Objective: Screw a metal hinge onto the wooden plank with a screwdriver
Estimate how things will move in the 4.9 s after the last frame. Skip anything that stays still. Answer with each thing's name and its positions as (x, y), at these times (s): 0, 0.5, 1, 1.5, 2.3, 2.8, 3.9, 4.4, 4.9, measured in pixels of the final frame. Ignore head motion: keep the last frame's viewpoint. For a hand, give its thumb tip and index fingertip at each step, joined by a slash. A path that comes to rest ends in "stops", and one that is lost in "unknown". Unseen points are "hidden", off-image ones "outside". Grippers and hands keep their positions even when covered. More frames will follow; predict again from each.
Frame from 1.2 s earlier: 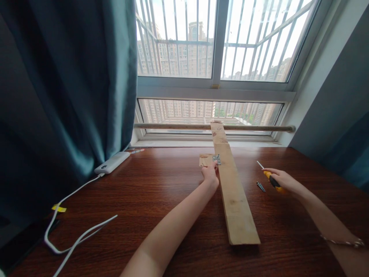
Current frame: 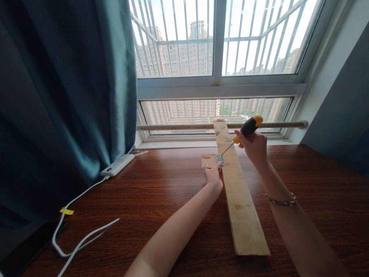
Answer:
yellow and black screwdriver: (238, 138) (239, 138) (237, 140) (237, 139) (238, 141) (239, 138) (238, 139) (240, 140) (290, 134)
right hand: (236, 132)/(240, 141) (237, 132)/(240, 141) (232, 139)/(236, 139) (235, 140)/(237, 136) (231, 139)/(237, 140) (237, 140)/(241, 132) (235, 137)/(240, 136) (236, 135)/(242, 136) (300, 111)/(287, 125)

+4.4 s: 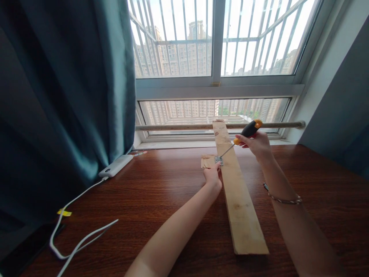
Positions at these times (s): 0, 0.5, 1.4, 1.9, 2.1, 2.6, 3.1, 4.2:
yellow and black screwdriver: (239, 140) (289, 134) (282, 174) (282, 176) (283, 176) (283, 177) (283, 177) (280, 178)
right hand: (235, 135)/(241, 136) (297, 112)/(285, 126) (271, 170)/(275, 169) (272, 172)/(275, 170) stops

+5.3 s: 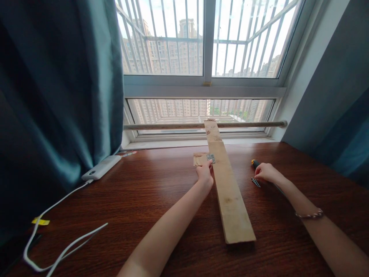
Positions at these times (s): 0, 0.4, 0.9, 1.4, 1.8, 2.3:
small metal screw: hidden (257, 182) (258, 182) (229, 161) (215, 158) (212, 161)
right hand: (256, 177)/(256, 177) (259, 180)/(256, 180) (261, 181)/(257, 180) (232, 159)/(229, 158) (215, 157)/(212, 157) (215, 159)/(212, 160)

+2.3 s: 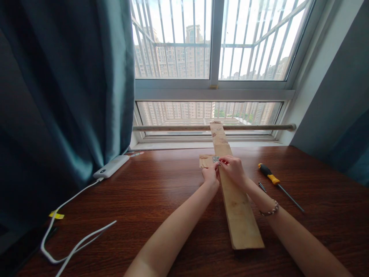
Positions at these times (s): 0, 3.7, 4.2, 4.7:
yellow and black screwdriver: (274, 180) (240, 146) (239, 148) (238, 148)
right hand: (221, 161)/(218, 162) (239, 146)/(243, 142) (236, 144)/(247, 140) (236, 148)/(242, 144)

